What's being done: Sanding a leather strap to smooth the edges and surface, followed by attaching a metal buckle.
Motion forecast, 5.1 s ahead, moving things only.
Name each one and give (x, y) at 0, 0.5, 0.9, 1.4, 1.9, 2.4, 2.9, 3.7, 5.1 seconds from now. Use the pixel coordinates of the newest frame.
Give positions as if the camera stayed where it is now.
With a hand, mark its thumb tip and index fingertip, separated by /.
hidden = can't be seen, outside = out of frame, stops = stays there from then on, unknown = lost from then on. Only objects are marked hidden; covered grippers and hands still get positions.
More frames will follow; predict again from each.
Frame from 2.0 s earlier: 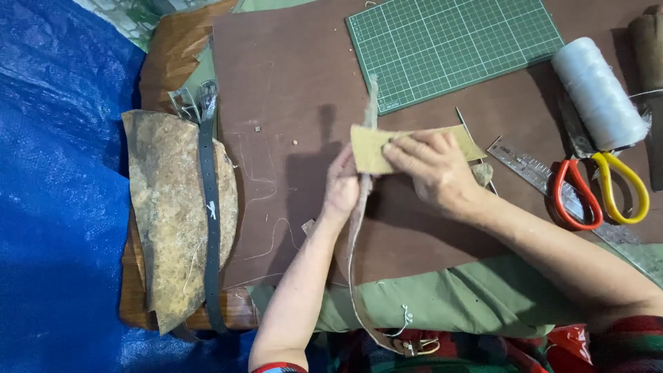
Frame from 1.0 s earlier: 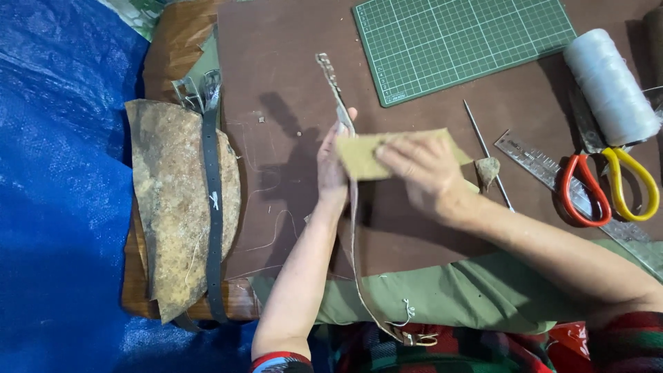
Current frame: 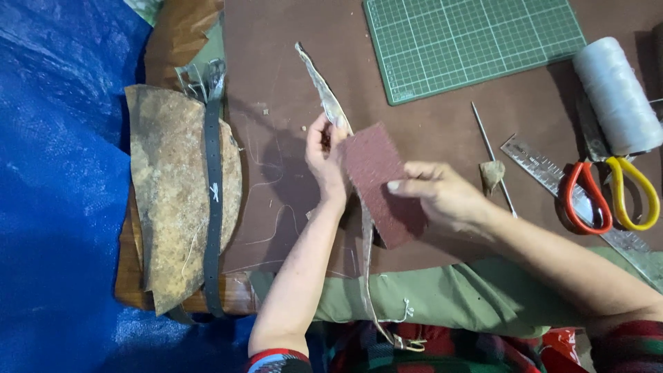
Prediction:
pale mottled leather strap with buckle: (363, 197) (371, 181) (378, 182) (372, 186) (371, 188) (372, 190) (374, 188) (379, 182) (372, 194)
maroon sandpaper with tan backing: (382, 185) (367, 213) (374, 211) (371, 222) (370, 223) (371, 225) (373, 222) (426, 119) (393, 170)
left hand: (341, 118)/(333, 113) (340, 126)/(341, 126) (331, 117)/(342, 118) (357, 123)/(350, 118) (333, 121)/(339, 124) (311, 123)/(319, 125) (346, 123)/(349, 116) (370, 140)/(383, 128) (372, 137)/(387, 144)
right hand: (380, 186)/(388, 186) (359, 209)/(374, 213) (367, 212)/(376, 215) (369, 225)/(370, 228) (369, 224)/(373, 229) (373, 225)/(382, 232) (371, 225)/(384, 233) (443, 136)/(435, 119) (403, 178)/(384, 169)

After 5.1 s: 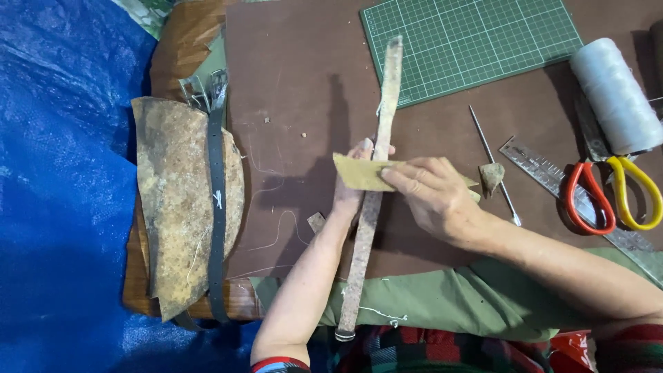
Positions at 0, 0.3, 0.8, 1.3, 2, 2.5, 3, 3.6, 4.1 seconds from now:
maroon sandpaper with tan backing: (392, 175) (404, 157) (397, 172) (480, 90) (476, 101) (471, 105) (473, 104) (471, 103) (467, 105)
left hand: (372, 142)/(387, 148) (372, 151)/(379, 148) (363, 148)/(364, 146) (371, 138)/(372, 132) (373, 139)/(377, 132) (374, 142)/(378, 136) (379, 143)/(379, 134) (385, 147)/(385, 139) (378, 144)/(378, 131)
right hand: (401, 183)/(383, 174) (409, 172)/(392, 161) (405, 182)/(385, 173) (492, 76)/(494, 73) (479, 88)/(485, 80) (482, 94)/(487, 86) (473, 91)/(480, 83) stops

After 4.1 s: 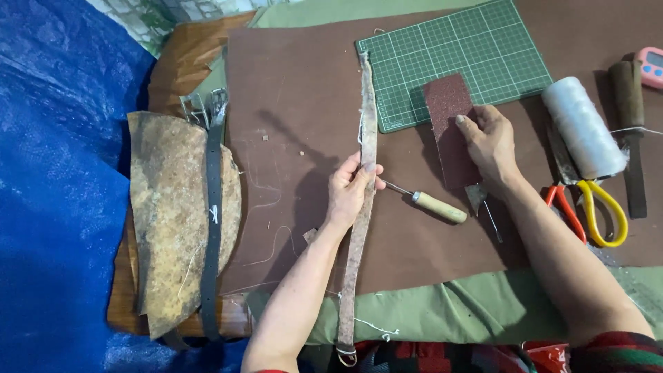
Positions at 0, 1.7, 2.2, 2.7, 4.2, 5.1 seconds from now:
pale mottled leather strap with buckle: (364, 207) (389, 223) (392, 223) (389, 226) (386, 205) (386, 208)
maroon sandpaper with tan backing: (454, 131) (423, 157) (423, 157) (423, 157) (395, 164) (408, 147)
left hand: (372, 164)/(372, 152) (469, 325)/(499, 328) unknown
right hand: (462, 121)/(469, 109) (418, 155)/(419, 159) (414, 159)/(421, 161) (412, 157)/(419, 158) (421, 183)/(393, 167) (423, 160)/(405, 146)

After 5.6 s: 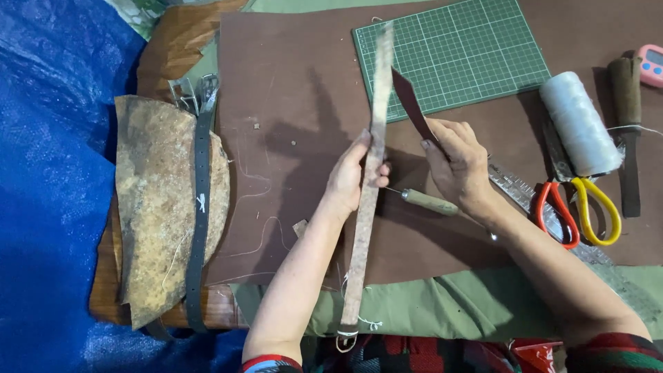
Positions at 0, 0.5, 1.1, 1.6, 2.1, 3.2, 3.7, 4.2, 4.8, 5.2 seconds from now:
pale mottled leather strap with buckle: (369, 195) (376, 190) (375, 191) (360, 173) (350, 190) (309, 189) (313, 190) (315, 193) (334, 193) (356, 196)
maroon sandpaper with tan backing: (417, 116) (383, 160) (382, 160) (361, 197) (353, 219) (361, 334) (362, 356) (408, 264) (545, 88) (350, 190)
awl with pale wooden handle: (418, 199) (418, 199) (418, 199) (418, 199) (418, 199) (389, 344) (416, 324) (453, 297) (524, 157) (524, 157)
left hand: (372, 134)/(378, 140) (377, 145)/(382, 140) (354, 135)/(364, 112) (350, 133)/(355, 108) (345, 131)/(348, 108) (289, 118)/(290, 106) (293, 118)/(292, 103) (290, 118)/(287, 105) (320, 119)/(322, 104) (347, 126)/(352, 113)
right hand: (426, 141)/(419, 121) (404, 173)/(385, 159) (403, 175)/(383, 157) (379, 209)/(360, 197) (375, 223)/(353, 214) (387, 338)/(386, 334) (392, 355)/(388, 343) (424, 274)/(405, 269) (537, 106)/(544, 93) (373, 207)/(357, 191)

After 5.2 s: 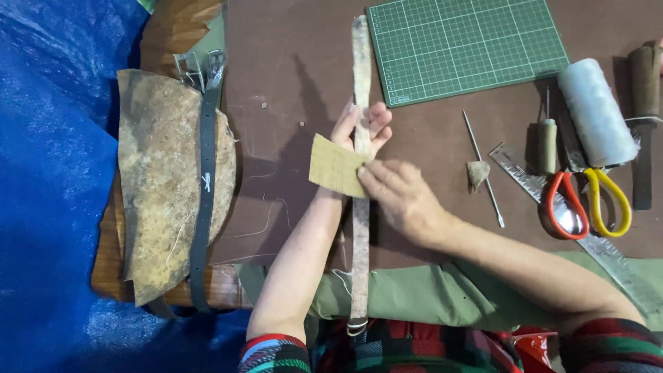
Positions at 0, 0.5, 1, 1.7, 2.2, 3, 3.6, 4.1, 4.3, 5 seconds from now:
pale mottled leather strap with buckle: (362, 181) (364, 173) (366, 183) (408, 146) (400, 147) (369, 148) (370, 145) (372, 140) (366, 144) (365, 135)
maroon sandpaper with tan backing: (357, 173) (358, 183) (387, 153) (448, 97) (449, 120) (364, 184) (367, 174) (382, 154) (363, 195) (378, 165)
left hand: (355, 108)/(360, 95) (365, 111)/(369, 103) (370, 112)/(392, 104) (392, 120)/(420, 135) (403, 127)/(410, 113) (361, 112)/(385, 100) (363, 114)/(389, 100) (364, 114)/(388, 98) (354, 114)/(380, 99) (354, 110)/(377, 96)
right hand: (380, 191)/(364, 175) (376, 198)/(363, 187) (385, 172)/(382, 165) (441, 114)/(443, 108) (447, 123)/(444, 104) (393, 192)/(374, 181) (396, 190)/(384, 176) (404, 168)/(389, 151) (388, 207)/(366, 193) (401, 187)/(383, 171)

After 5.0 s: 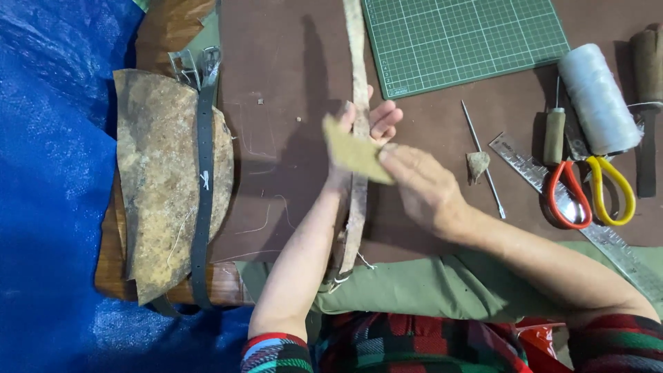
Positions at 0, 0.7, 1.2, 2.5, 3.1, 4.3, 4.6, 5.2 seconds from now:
pale mottled leather strap with buckle: (360, 130) (355, 137) (352, 138) (337, 101) (362, 94) (326, 139) stops
maroon sandpaper with tan backing: (373, 159) (346, 214) (346, 214) (424, 121) (448, 104) (404, 122) (395, 126) (406, 118)
left hand: (349, 105)/(372, 89) (342, 102)/(364, 86) (337, 100)/(360, 86) (382, 108)/(389, 111) (429, 242)/(456, 200) (372, 119)/(378, 103) (375, 120)/(389, 102) (374, 120)/(376, 93)
right hand: (397, 181)/(377, 165) (372, 227)/(349, 211) (371, 231)/(347, 217) (440, 133)/(443, 131) (456, 107)/(463, 107) (430, 143)/(417, 115) (407, 165)/(405, 131) (408, 162)/(412, 118)

